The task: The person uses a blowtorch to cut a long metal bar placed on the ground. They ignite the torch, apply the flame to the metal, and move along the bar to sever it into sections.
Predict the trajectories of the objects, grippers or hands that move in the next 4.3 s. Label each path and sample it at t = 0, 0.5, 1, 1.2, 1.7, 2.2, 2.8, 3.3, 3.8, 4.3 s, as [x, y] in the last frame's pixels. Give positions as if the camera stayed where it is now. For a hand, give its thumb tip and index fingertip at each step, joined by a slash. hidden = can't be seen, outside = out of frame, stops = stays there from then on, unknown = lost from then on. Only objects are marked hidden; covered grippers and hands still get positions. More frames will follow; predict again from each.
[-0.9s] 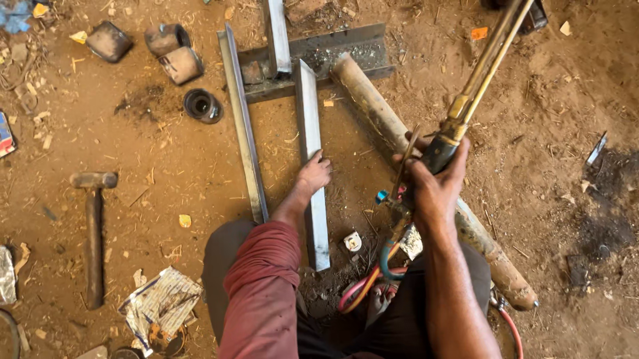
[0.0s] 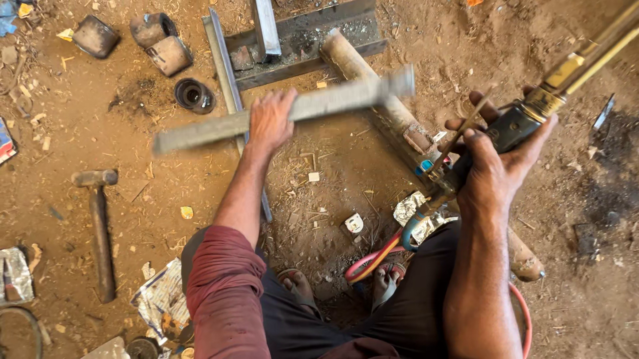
long steel angle bar with mitred end: [285, 110] [303, 116] [312, 130] [311, 122] [306, 134] stops
brass cutting torch with hoses: [541, 103] [482, 92] [444, 101] [393, 110] [342, 111] [327, 105] [319, 107] stops
left hand: [289, 111]/[295, 95] [317, 110]/[283, 93] [323, 111]/[289, 106] [325, 111]/[289, 109] [349, 91]/[318, 71] [333, 84]/[315, 72] [312, 88]/[332, 95] stops
right hand: [473, 133]/[543, 101] [431, 129]/[479, 83] [401, 143]/[436, 100] [367, 155]/[391, 108] [335, 154]/[348, 110] [322, 154]/[340, 108] [316, 149]/[325, 101] [314, 151]/[325, 100] [316, 149]/[329, 102] [316, 147]/[331, 102]

